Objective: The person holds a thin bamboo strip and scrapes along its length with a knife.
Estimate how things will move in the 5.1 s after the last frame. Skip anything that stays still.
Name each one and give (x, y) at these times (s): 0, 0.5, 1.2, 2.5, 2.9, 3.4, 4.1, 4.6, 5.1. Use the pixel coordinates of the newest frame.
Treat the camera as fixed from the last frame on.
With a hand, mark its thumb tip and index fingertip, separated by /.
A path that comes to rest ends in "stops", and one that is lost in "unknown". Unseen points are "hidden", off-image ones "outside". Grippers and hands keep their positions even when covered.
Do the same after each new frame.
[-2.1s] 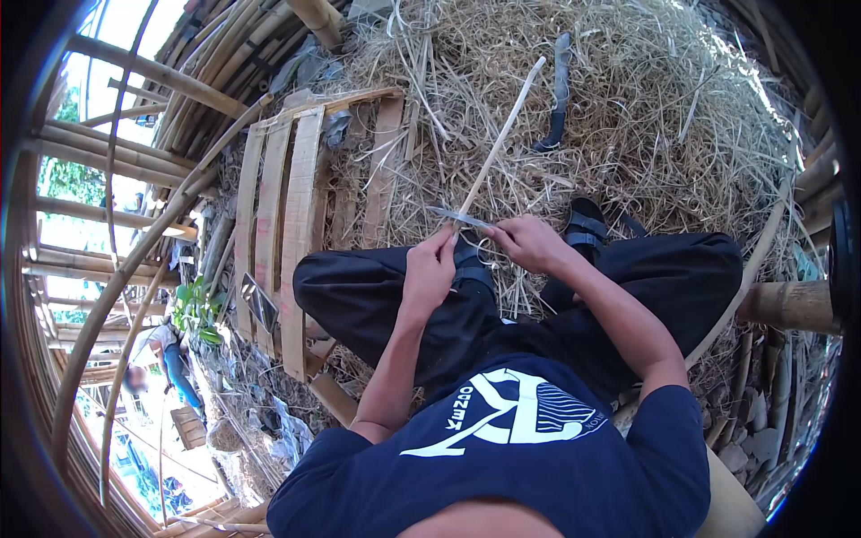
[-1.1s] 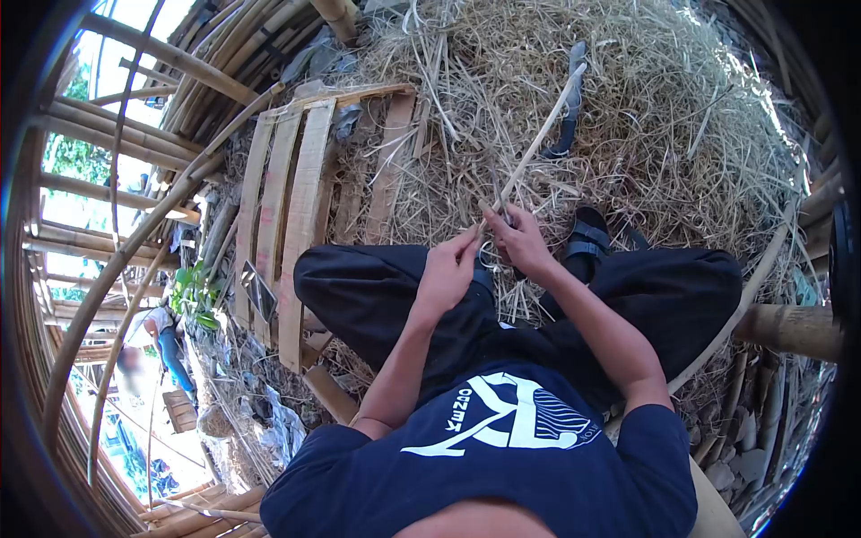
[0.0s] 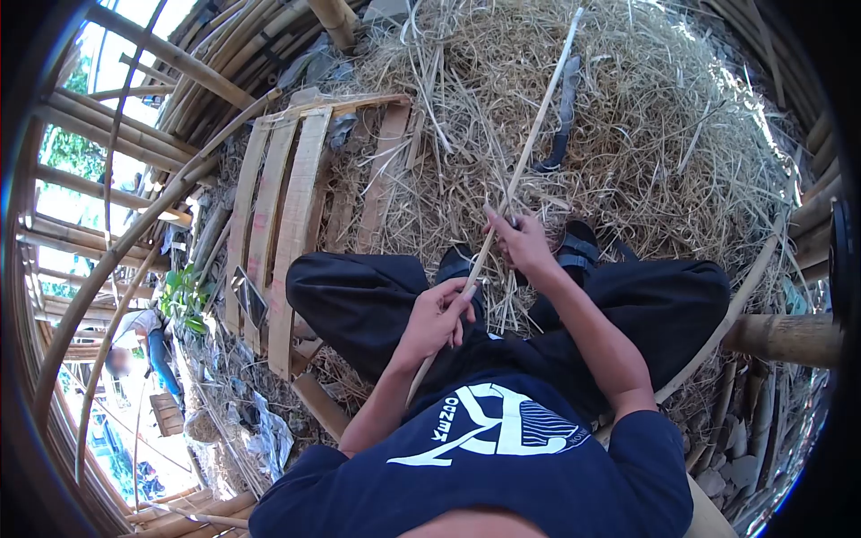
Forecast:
thin bamboo strip: (500, 215) (515, 212) (482, 197) (477, 217) (496, 238) (515, 221) (521, 211) (489, 211) (494, 220)
small knife with shiny blade: (513, 219) (531, 201) (478, 257) (487, 257) (599, 146) (556, 192) (540, 207) (498, 245) (508, 243)
left hand: (471, 293)/(479, 287) (462, 326)/(472, 331) (459, 273)/(466, 265) (446, 302)/(451, 280) (434, 348)/(444, 328) (449, 335)/(463, 318) (498, 261)/(507, 251) (479, 251)/(483, 255) (486, 253)/(494, 257)
right hand: (489, 212)/(491, 235) (511, 190)/(507, 214) (484, 265)/(499, 266) (491, 265)/(507, 268) (603, 164)/(600, 161) (537, 185)/(536, 201) (523, 200)/(526, 218) (506, 251)/(524, 252) (514, 245)/(531, 243)

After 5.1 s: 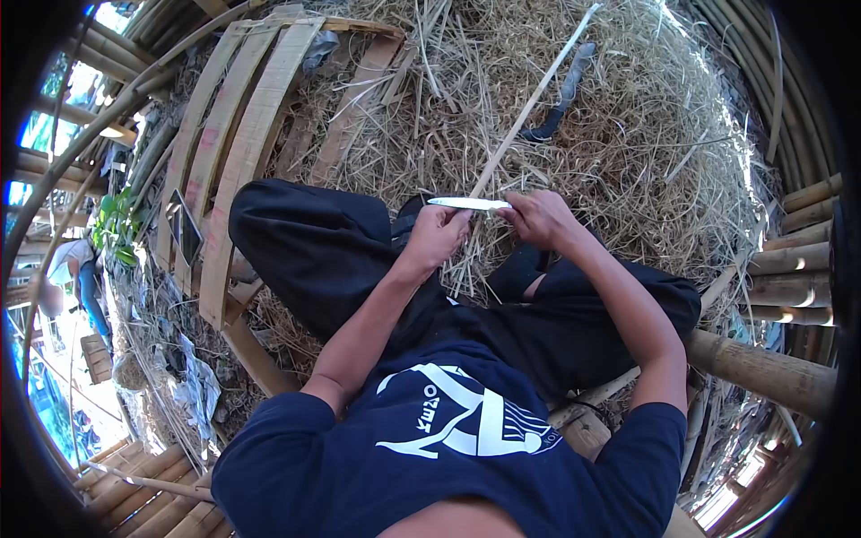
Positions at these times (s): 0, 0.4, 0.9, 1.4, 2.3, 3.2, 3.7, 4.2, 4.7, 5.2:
thin bamboo strip: (484, 178) (482, 174) (503, 170) (506, 148) (488, 161) (456, 168) (469, 167) (463, 165) (505, 186) (512, 180)
small knife with shiny blade: (492, 204) (626, 108) (515, 148) (510, 159) (559, 128) (571, 123) (486, 184) (554, 144) (536, 159) (554, 157)
left hand: (469, 211)/(475, 216) (458, 223)/(469, 222) (483, 198)/(481, 224) (495, 184)/(505, 179) (460, 217)/(465, 198) (431, 234)/(437, 217) (445, 228)/(456, 217) (429, 241)/(441, 226) (449, 260)/(459, 249) (441, 283)/(451, 269)
right hand: (500, 208)/(516, 211) (628, 120)/(627, 130) (522, 160)/(525, 174) (522, 167)/(529, 178) (569, 143)/(565, 151) (583, 141)/(579, 143) (497, 192)/(511, 195) (550, 140)/(545, 166) (512, 157)/(513, 180) (546, 138)/(526, 159)

